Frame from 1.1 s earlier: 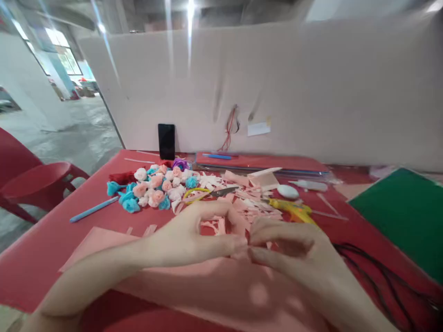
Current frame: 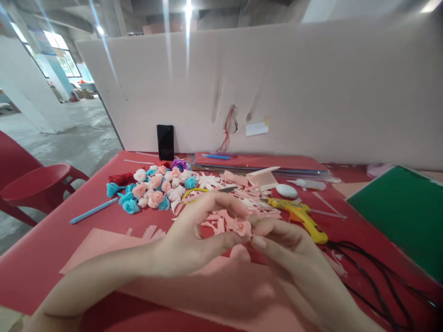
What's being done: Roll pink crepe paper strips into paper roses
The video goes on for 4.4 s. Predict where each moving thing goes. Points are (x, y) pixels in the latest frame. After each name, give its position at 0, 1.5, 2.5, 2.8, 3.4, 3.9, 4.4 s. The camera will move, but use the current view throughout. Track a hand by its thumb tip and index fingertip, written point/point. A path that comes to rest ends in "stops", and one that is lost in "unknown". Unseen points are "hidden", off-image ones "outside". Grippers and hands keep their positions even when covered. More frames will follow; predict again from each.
pink crepe paper rose: (242, 229) hidden (219, 331) (215, 322) (240, 235) (246, 230) (240, 234)
pink crepe paper petal: hidden (177, 242) (175, 242) (175, 237) (232, 217) (238, 219) (238, 228)
left hand: (247, 233)/(243, 218) (175, 240)/(178, 244) (176, 235)/(177, 240) (174, 230)/(175, 230) (238, 215)/(234, 213) (234, 221)/(244, 205) (234, 225)/(244, 224)

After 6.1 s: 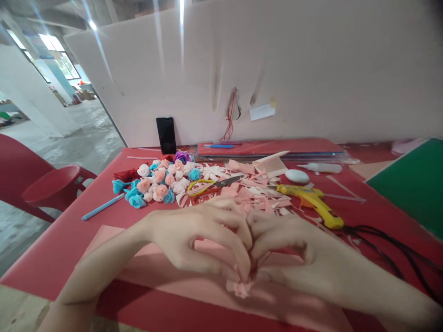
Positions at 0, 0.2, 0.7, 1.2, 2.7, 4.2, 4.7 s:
pink crepe paper rose: (240, 288) (243, 299) (239, 289) (243, 244) (251, 213) (246, 205) (248, 212)
pink crepe paper petal: hidden hidden (237, 301) (238, 255) (249, 209) (244, 199) (245, 220)
left hand: (242, 274)/(232, 292) (243, 287)/(231, 299) (244, 296)/(230, 293) (239, 208)/(233, 224) (247, 216)/(260, 216) (245, 212)/(254, 220) (254, 216)/(267, 225)
right hand: (246, 266)/(245, 288) (248, 272)/(243, 294) (248, 272)/(242, 279) (237, 240)/(240, 244) (242, 213)/(235, 217) (242, 209)/(241, 211) (242, 217)/(249, 236)

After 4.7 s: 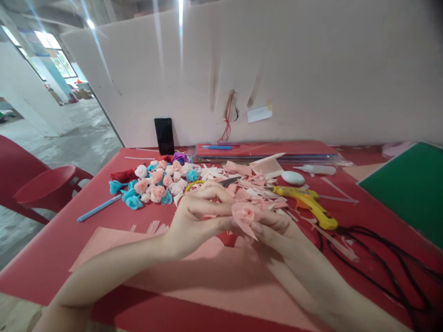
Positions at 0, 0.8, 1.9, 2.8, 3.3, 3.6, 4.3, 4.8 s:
pink crepe paper rose: (246, 214) (239, 215) (234, 231) (228, 236) (226, 243) (223, 242) (231, 236) (234, 257)
pink crepe paper petal: (243, 222) (241, 223) (241, 240) (237, 245) (235, 250) hidden hidden hidden
left hand: (251, 219)/(265, 227) (244, 218)/(244, 228) (244, 237)/(240, 236) (238, 241)/(235, 241) (236, 250)/(235, 252) (234, 246)/(233, 249) (243, 245)/(243, 238) (238, 276)/(254, 256)
right hand: (240, 219)/(247, 238) (239, 224)/(236, 232) (249, 234)/(247, 252) (238, 235)/(249, 265) (235, 242)/(243, 271) (236, 237)/(238, 261) (240, 238)/(249, 259) (238, 263)/(245, 269)

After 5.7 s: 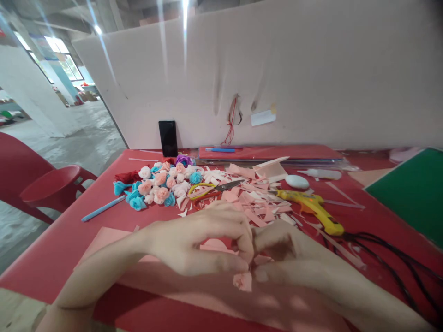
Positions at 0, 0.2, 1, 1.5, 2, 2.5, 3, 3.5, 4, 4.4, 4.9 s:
pink crepe paper rose: (242, 280) (243, 280) (237, 275) (255, 249) (256, 244) (251, 250) (250, 223) (246, 217) (245, 214) (245, 215) (259, 233)
left hand: (254, 266)/(238, 274) (255, 264)/(237, 274) (254, 315)/(238, 284) (263, 258)/(268, 235) (270, 251)/(254, 247) (260, 245)/(251, 252) (253, 223)/(258, 227) (248, 220)/(247, 227) (254, 218)/(246, 226) (250, 219)/(247, 225) (260, 231)/(266, 237)
right hand: (245, 275)/(237, 275) (246, 276)/(242, 282) (246, 272)/(248, 279) (245, 245)/(250, 251) (243, 243)/(256, 259) (240, 245)/(242, 248) (243, 220)/(246, 228) (249, 222)/(250, 226) (253, 224)/(249, 228) (252, 219)/(248, 224) (250, 228)/(252, 241)

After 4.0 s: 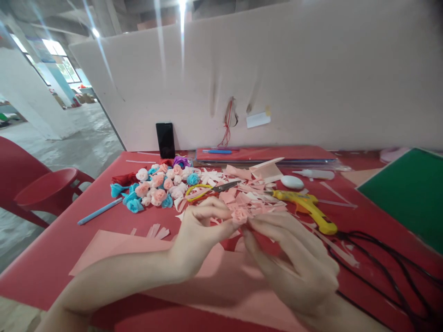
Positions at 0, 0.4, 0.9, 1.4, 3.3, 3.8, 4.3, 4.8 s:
pink crepe paper rose: (239, 215) (239, 216) (253, 233) (260, 245) hidden hidden (239, 315) (236, 251)
pink crepe paper petal: hidden hidden hidden hidden (181, 241) (182, 240) (184, 228) (237, 219)
left hand: (248, 219)/(240, 227) (244, 220)/(242, 225) (253, 231)/(258, 237) (264, 245)/(268, 242) (186, 241)/(189, 239) (182, 235)/(181, 243) (181, 218)/(180, 221) (228, 207)/(227, 211)
right hand: (248, 224)/(243, 228) (246, 219)/(242, 225) (244, 228)/(246, 241) (247, 238)/(252, 247) unknown

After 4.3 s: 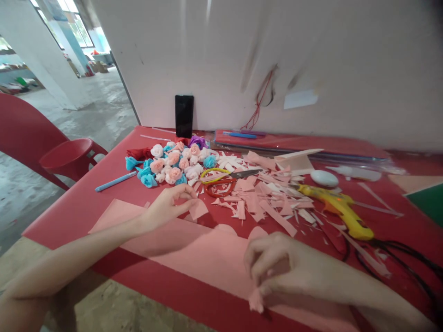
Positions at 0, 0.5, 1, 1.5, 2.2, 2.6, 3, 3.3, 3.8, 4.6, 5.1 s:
pink crepe paper rose: (257, 301) (276, 243) (297, 223) (297, 219) (297, 228) (303, 224) (301, 220) (304, 224) (294, 216) (287, 209) (314, 211)
pink crepe paper petal: (198, 208) (282, 208) (281, 199) (301, 208) (290, 215) (298, 210) (296, 208) (299, 213) (292, 207) (280, 201) (301, 204)
left hand: (196, 198)/(194, 201) (277, 192)/(273, 197) (287, 203)/(298, 200) (283, 211)/(306, 225) (274, 203)/(305, 212) (295, 225)/(304, 236) (297, 223)/(297, 228) (302, 224)/(298, 231) (302, 218)/(291, 226) (298, 213)/(288, 234) (299, 213)/(296, 245)
right hand: (251, 285)/(254, 291) (267, 230)/(267, 243) (276, 216)/(273, 225) (277, 212)/(269, 233) (279, 225)/(279, 238) (269, 222)/(261, 231) (280, 220)/(265, 224) (288, 222)/(273, 226) (276, 216)/(280, 236) (284, 216)/(282, 224) (300, 209)/(294, 224)

